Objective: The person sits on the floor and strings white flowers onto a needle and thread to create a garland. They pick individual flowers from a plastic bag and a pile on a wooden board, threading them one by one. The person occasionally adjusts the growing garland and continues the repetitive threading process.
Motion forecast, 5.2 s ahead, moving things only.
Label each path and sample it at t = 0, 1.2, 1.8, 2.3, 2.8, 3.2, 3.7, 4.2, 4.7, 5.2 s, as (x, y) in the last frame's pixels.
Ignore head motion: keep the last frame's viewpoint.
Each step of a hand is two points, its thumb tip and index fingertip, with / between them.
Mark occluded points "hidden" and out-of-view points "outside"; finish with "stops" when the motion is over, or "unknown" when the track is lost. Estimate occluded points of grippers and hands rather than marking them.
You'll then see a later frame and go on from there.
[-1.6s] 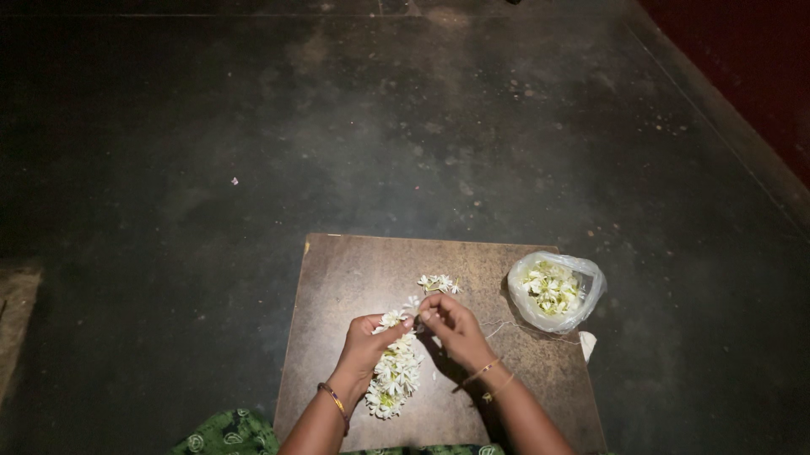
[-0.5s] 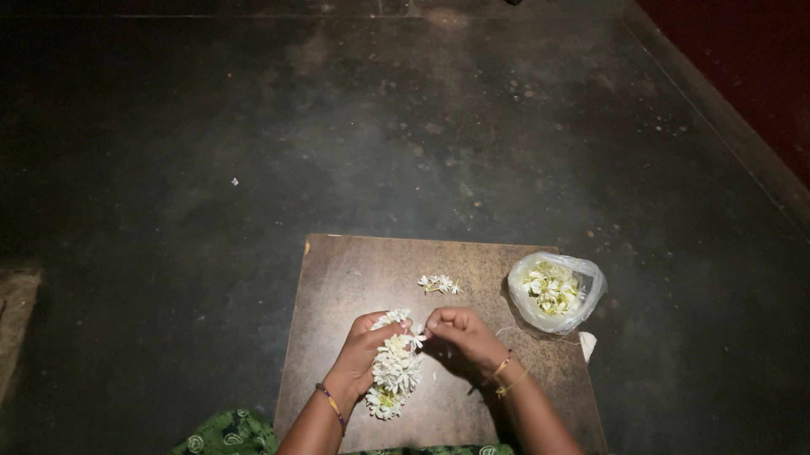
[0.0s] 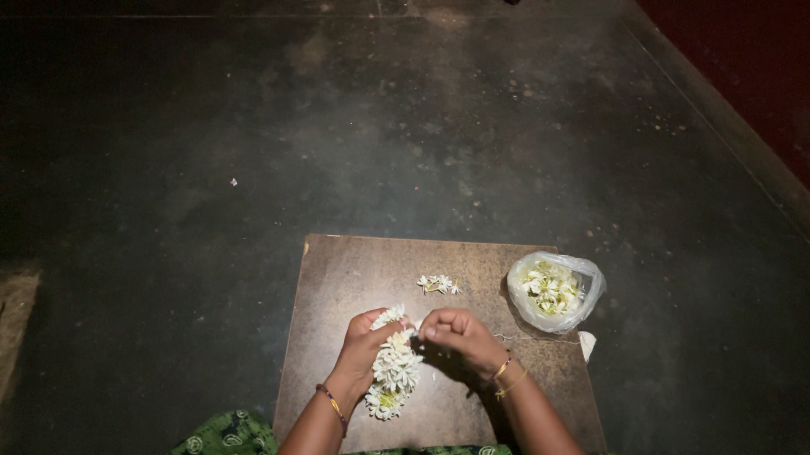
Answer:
left hand: (406, 321)/(407, 320) (411, 327)/(409, 321) (409, 326)/(410, 322) (415, 339)/(416, 330) (411, 332)/(415, 328) (413, 332)/(408, 316) (412, 330)/(415, 323) (408, 343)/(415, 333) (417, 338)/(421, 333) (407, 322)/(408, 318)
right hand: (427, 333)/(423, 339) (453, 292)/(450, 307) (432, 312)/(435, 335) (455, 292)/(446, 304) (439, 307)/(430, 314) (443, 302)/(432, 310) (444, 300)/(439, 308) (492, 279)/(485, 284) (472, 299)/(468, 282) (443, 311)/(442, 304)

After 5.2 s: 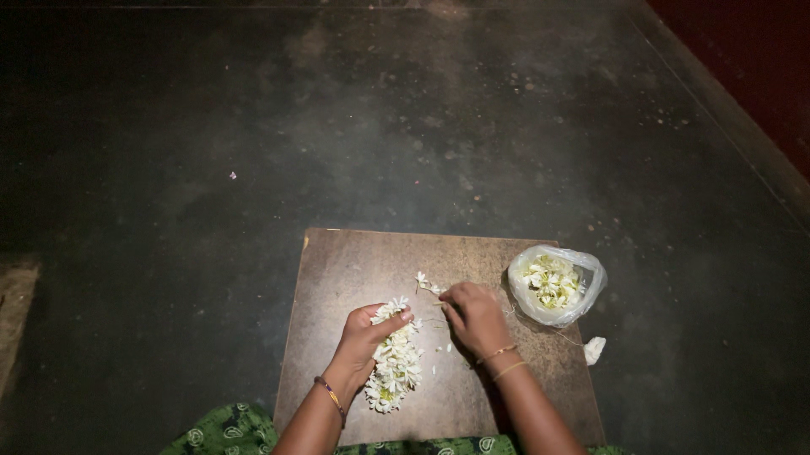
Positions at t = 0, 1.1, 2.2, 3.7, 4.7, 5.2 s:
small white flower bunch: (446, 278) (446, 278) (427, 306) (405, 307) hidden hidden
right hand: (444, 306)/(443, 300) (465, 297)/(465, 297) (438, 307)/(440, 304) (426, 311)/(413, 327) (426, 316)/(423, 318) (444, 303)/(440, 312)

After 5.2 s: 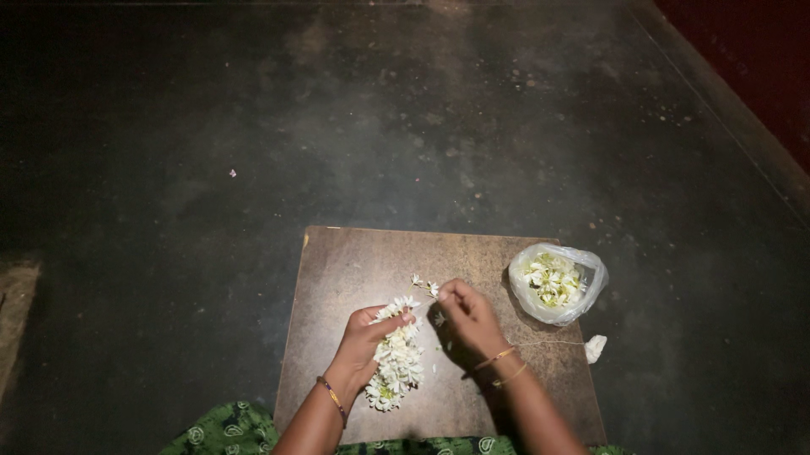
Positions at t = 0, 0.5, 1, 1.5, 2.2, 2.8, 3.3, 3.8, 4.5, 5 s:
left hand: (409, 318)/(410, 315) (410, 319)/(414, 315) (413, 330)/(414, 324) (414, 326)/(412, 315) (414, 325)/(417, 320) (411, 343)/(418, 338) (419, 343)/(424, 337) (415, 329)/(416, 325) (419, 333)/(414, 327) (415, 326)/(413, 319)
right hand: (443, 301)/(440, 310) (432, 306)/(434, 323) (452, 290)/(444, 302) (439, 300)/(431, 306) (448, 293)/(444, 300) (490, 283)/(496, 285) (440, 308)/(433, 299) (452, 308)/(450, 301) (454, 321)/(460, 317) (449, 322)/(451, 317)

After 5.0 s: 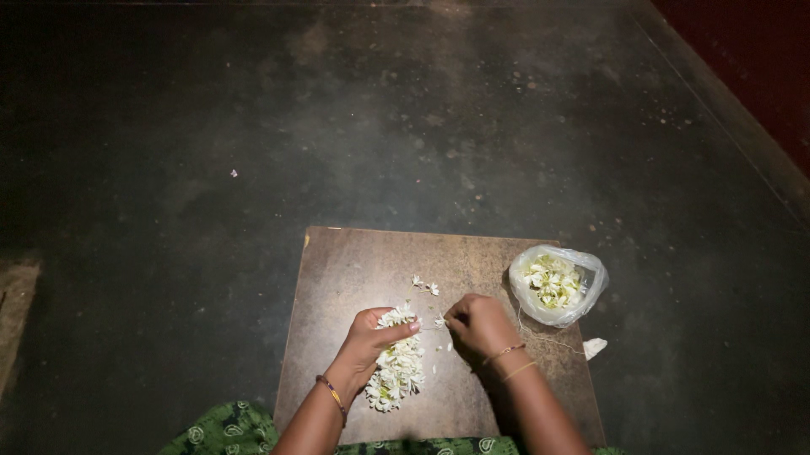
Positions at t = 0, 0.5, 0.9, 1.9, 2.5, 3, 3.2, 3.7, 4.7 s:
small white flower sprig: (440, 322) (421, 303) (408, 308) (402, 306) hidden hidden hidden hidden hidden
right hand: (449, 322)/(452, 317) (431, 310)/(431, 307) (423, 316)/(424, 315) (421, 324)/(417, 317) (426, 322)/(428, 336) (426, 329)/(425, 342) (419, 339)/(422, 351) (426, 318)/(424, 328) (448, 289)/(447, 309)

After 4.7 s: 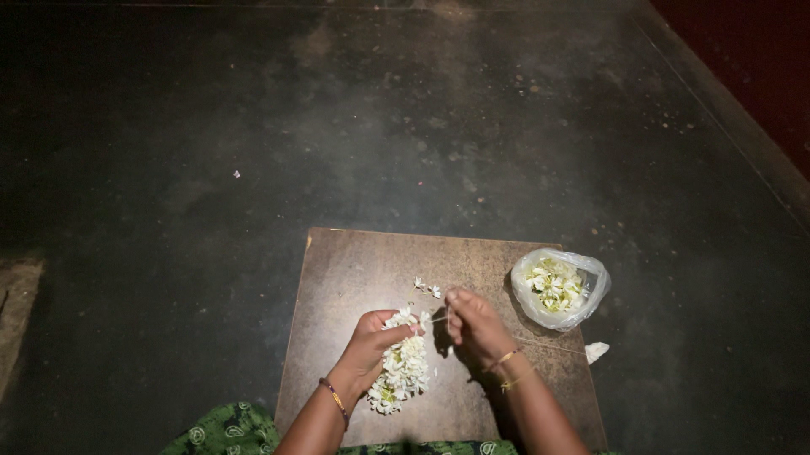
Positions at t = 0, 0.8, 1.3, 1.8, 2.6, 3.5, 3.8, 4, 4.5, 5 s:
white flower garland: (402, 363) (402, 364) (402, 362) (399, 367) (372, 378) (371, 364) (378, 370) (394, 373) (398, 367) (397, 366)
pair of white flowers: (428, 288) (428, 288) (428, 288) (428, 288) (428, 288) (399, 297) (407, 317) (408, 348) (410, 342) (416, 344)
left hand: (415, 329)/(419, 321) (418, 332)/(415, 320) (415, 326)/(419, 322) (412, 340)/(418, 336) (377, 356)/(391, 341) (381, 320)/(379, 308) (396, 329)/(397, 329) (415, 347)/(418, 345) (414, 335)/(417, 336) (412, 334)/(417, 332)
right hand: (450, 292)/(448, 311) (438, 306)/(433, 312) (446, 300)/(441, 307) (490, 286)/(488, 286) (432, 289)/(431, 284) (413, 291)/(416, 291) (418, 316)/(421, 311) (429, 343)/(432, 333) (428, 346)/(427, 334) (428, 330)/(422, 333)

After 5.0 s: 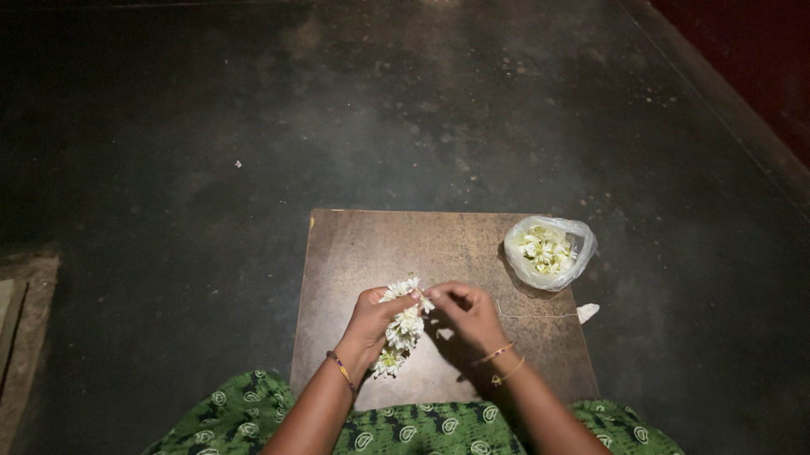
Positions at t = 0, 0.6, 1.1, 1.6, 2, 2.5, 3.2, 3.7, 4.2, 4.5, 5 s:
white thread with spool: (587, 312) (587, 312) (587, 312) (587, 312) (587, 312) (587, 312) (581, 299) (583, 297) (587, 300) (586, 313) (566, 334)
left hand: (415, 298)/(419, 297) (412, 301)/(415, 302) (411, 299)/(418, 296) (423, 310)/(428, 306) (420, 306)/(419, 298) (416, 301)/(418, 297) (413, 298)/(416, 301) (415, 298)/(413, 285) (416, 305)/(418, 301) (416, 305)/(420, 302) (396, 279)/(397, 284)
right hand: (430, 293)/(425, 296) (444, 296)/(441, 310) (430, 312)/(428, 320) (436, 296)/(433, 304) (479, 269)/(471, 279) (445, 285)/(450, 306) (448, 278)/(438, 285) (448, 280)/(441, 285) (449, 280)/(444, 284) (502, 269)/(501, 270) (470, 320)/(475, 312)

